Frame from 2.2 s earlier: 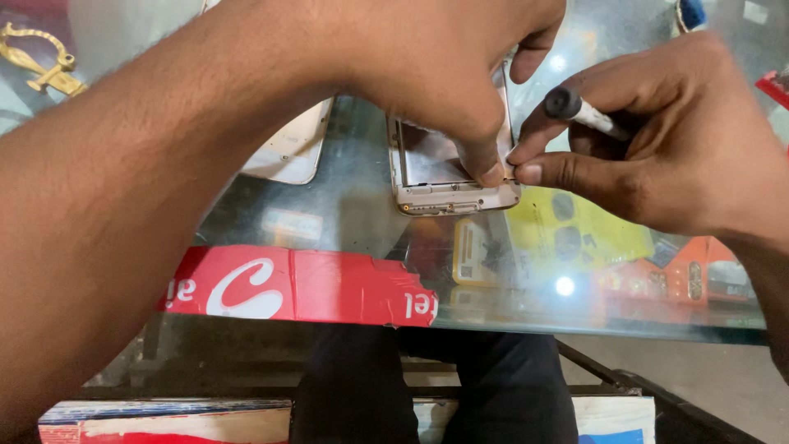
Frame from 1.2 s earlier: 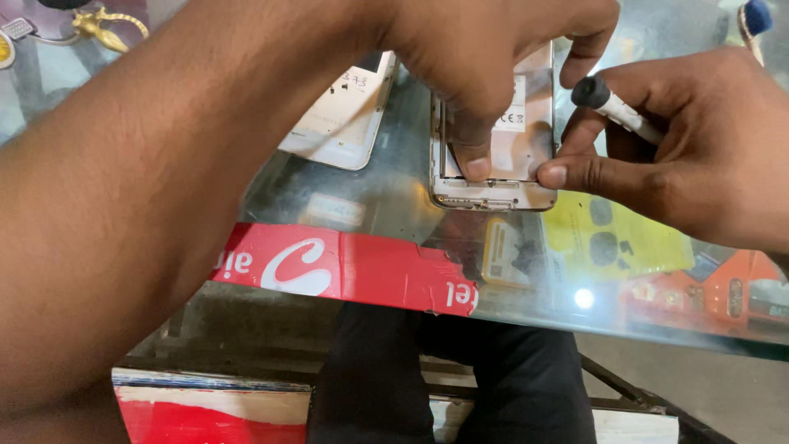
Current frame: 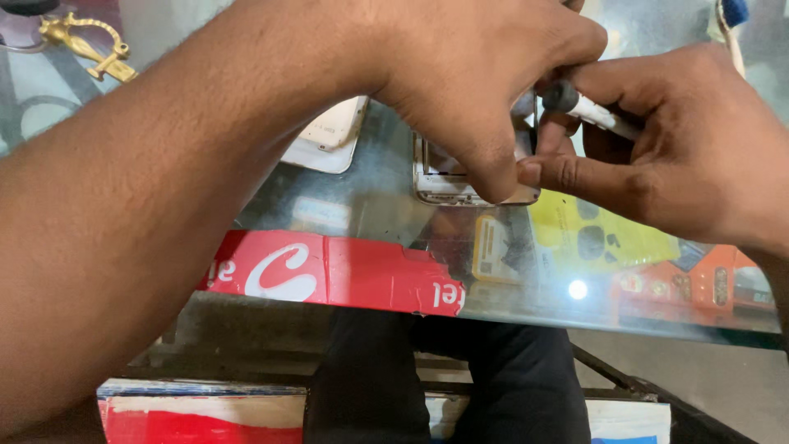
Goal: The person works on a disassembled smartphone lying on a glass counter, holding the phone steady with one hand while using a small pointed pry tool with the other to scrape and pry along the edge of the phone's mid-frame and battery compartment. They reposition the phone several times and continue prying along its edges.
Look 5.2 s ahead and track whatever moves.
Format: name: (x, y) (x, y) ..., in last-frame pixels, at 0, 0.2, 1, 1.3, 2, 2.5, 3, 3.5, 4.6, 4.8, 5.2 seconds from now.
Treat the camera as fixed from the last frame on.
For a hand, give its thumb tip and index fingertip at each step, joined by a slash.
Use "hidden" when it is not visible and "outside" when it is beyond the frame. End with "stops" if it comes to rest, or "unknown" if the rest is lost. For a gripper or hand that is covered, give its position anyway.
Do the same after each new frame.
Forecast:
white precision screwdriver with black cap: (600, 116) (640, 136) (618, 254) (590, 273) (538, 298) (538, 290) (645, 174) (617, 242) (588, 262) (625, 217) (637, 220)
left hand: (494, 184)/(535, 91) (474, 174)/(525, 88) (461, 175)/(523, 87) (455, 174)/(526, 78) (445, 152)/(520, 81) (443, 155)/(521, 69) (438, 147)/(511, 68) (441, 148)/(515, 69) (448, 152)/(515, 66) (445, 151)/(510, 70) (444, 155)/(506, 68)
right hand: (526, 175)/(575, 158) (577, 146)/(603, 142) (530, 231)/(539, 206) (519, 237)/(524, 220) (497, 237)/(503, 232) (491, 237)/(510, 226) (544, 167)/(543, 166) (530, 224)/(549, 201) (499, 208)/(516, 199) (541, 202)/(544, 195) (554, 202)/(563, 190)

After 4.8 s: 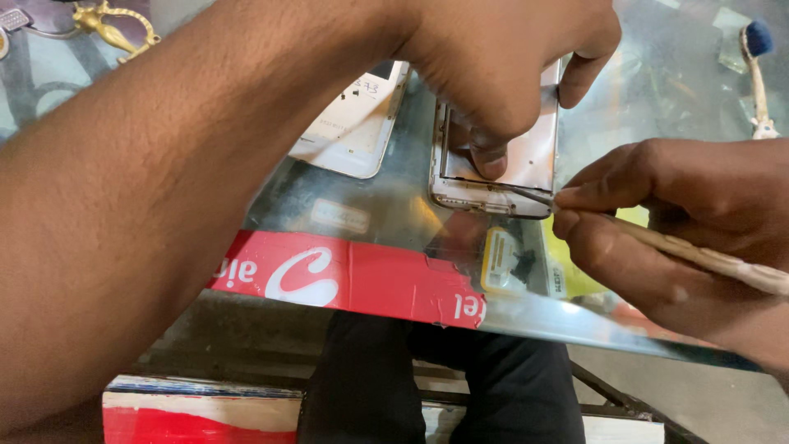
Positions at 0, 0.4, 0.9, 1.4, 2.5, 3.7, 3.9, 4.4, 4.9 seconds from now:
white smartphone with exposed battery: (499, 106) (508, 102) (509, 96) (516, 96) (505, 99) (522, 85) (519, 87) (530, 68) (529, 67)
white precision screwdriver with black cap: (672, 245) (685, 250) (651, 284) outside outside (785, 93) (695, 186) (659, 219) (665, 219)
left hand: (478, 165)/(549, 87) (476, 169)/(545, 85) (484, 161)/(554, 75) (487, 161)/(542, 77) (487, 177)/(564, 46) (522, 105)/outside (520, 107)/outside (445, 103)/(574, 38) (450, 96)/(605, 19)
right hand: (581, 224)/(584, 218) (595, 225)/(606, 214) (580, 247)/(586, 230) (788, 126)/(739, 98) (753, 53)/(692, 90) (680, 64)/(673, 55) (566, 174)/(611, 111) (588, 191)/(590, 149) (601, 184)/(586, 142)

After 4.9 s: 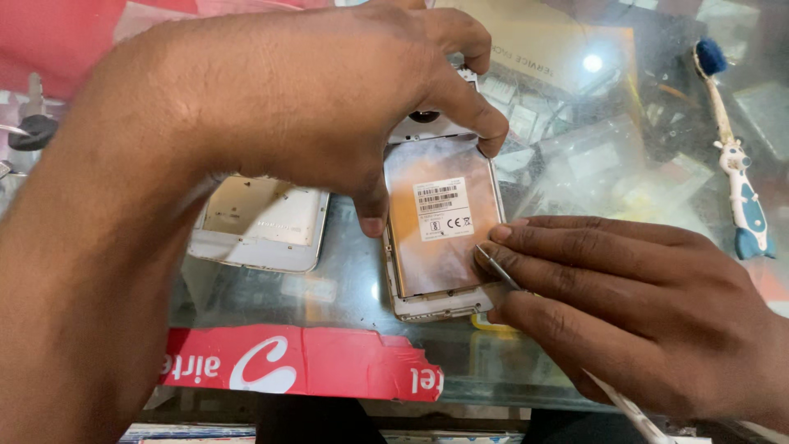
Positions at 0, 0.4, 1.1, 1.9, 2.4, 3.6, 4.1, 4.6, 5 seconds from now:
white smartphone with exposed battery: (436, 197) (434, 204) (443, 205) (448, 203) (449, 204) (449, 216) stops
white precision screwdriver with black cap: (577, 360) (585, 361) (700, 216) (675, 293) (666, 264) (712, 250) (698, 241) (727, 262) (773, 200)
left hand: (374, 219)/(513, 133) (370, 224)/(502, 138) (357, 217)/(487, 150) (371, 211)/(492, 155) (363, 225)/(499, 153) (362, 97)/(352, 78) (215, 219)/(232, 208) (372, 237)/(353, 218) (539, 135)/(537, 104)
right hand: (520, 311)/(497, 274) (492, 316)/(490, 277) (588, 206)/(605, 215) (574, 253)/(593, 242) (585, 238)/(597, 231) (626, 227)/(645, 211) (620, 212)/(632, 181) (627, 226)/(648, 207) (685, 177)/(715, 149)

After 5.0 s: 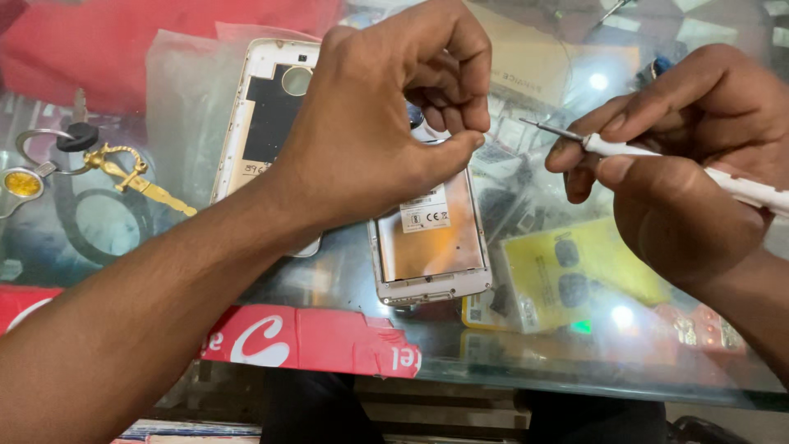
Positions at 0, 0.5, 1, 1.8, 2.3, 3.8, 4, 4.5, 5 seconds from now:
white precision screwdriver with black cap: (684, 170) (645, 176) (649, 179) (646, 183) (661, 179) (620, 181) (616, 173) (611, 168) (607, 167)
left hand: (481, 117)/(470, 88) (477, 126)/(447, 80) (476, 128)/(445, 86) (478, 133)/(452, 82) (443, 159)/(451, 153) (429, 219)/(433, 216) (430, 221)/(436, 218) stops
right hand: (616, 155)/(635, 129) (586, 170)/(599, 151) (583, 174)/(599, 158) (587, 177)/(605, 165) (584, 168)/(597, 154) (538, 202)/(541, 196) (538, 198)/(546, 197) (533, 189)/(545, 195) (533, 189)/(542, 195)

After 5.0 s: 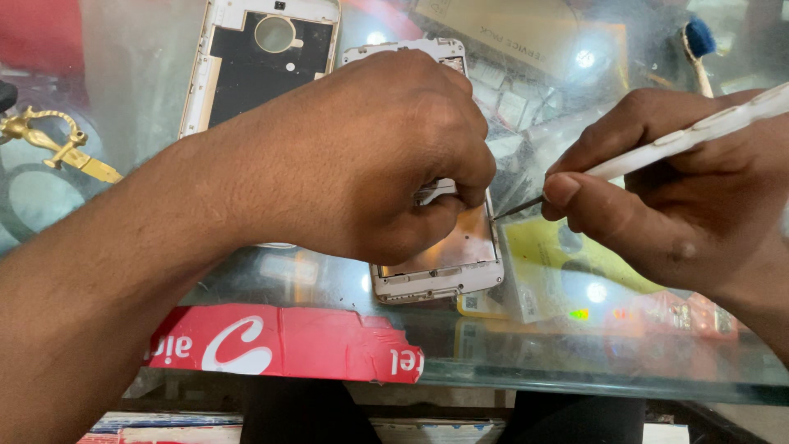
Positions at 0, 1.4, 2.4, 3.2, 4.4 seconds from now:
white smartphone with exposed battery: (423, 173) (424, 175) (421, 190) stops
white precision screwdriver with black cap: (653, 150) (655, 141) (638, 178) (646, 185) (637, 173)
left hand: (441, 207)/(451, 205) (436, 224)/(475, 234) (439, 235)/(472, 203) (433, 226)/(467, 202) (437, 235)/(456, 199)
right hand: (560, 175)/(570, 182) (537, 197)/(556, 171) unknown

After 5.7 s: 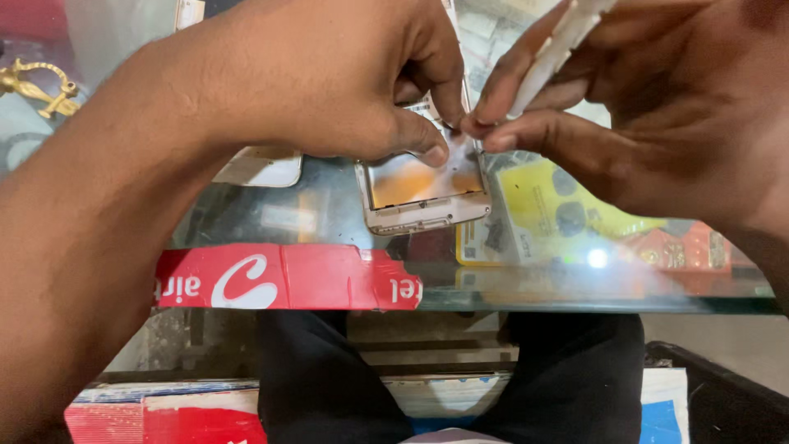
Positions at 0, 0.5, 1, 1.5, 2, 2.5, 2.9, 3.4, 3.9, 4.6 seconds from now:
white smartphone with exposed battery: (412, 118) (417, 130) (419, 132) (418, 130) (421, 125) (436, 128) (441, 120) stops
white precision screwdriver with black cap: (555, 52) (555, 83) (563, 88) (575, 79) (584, 61) (600, 55) (622, 40) (622, 27) (610, 43) (590, 67)
left hand: (423, 159)/(445, 120) (448, 166)/(457, 127) (443, 163)/(459, 130) (441, 168)/(461, 125) (435, 170)/(454, 125) (430, 156)/(495, 158) (440, 169)/(506, 147) (448, 172)/(495, 157) (451, 176)/(488, 153) (435, 161)/(481, 157)
right hand: (504, 131)/(526, 101) (517, 149)/(540, 116) (539, 131)/(556, 102) (539, 141)/(571, 110) (569, 95)/(615, 90) (601, 63)/(610, 68) (617, 44)/(618, 64) (582, 67)/(610, 72) (559, 112)/(590, 96) (536, 170)/(568, 86)

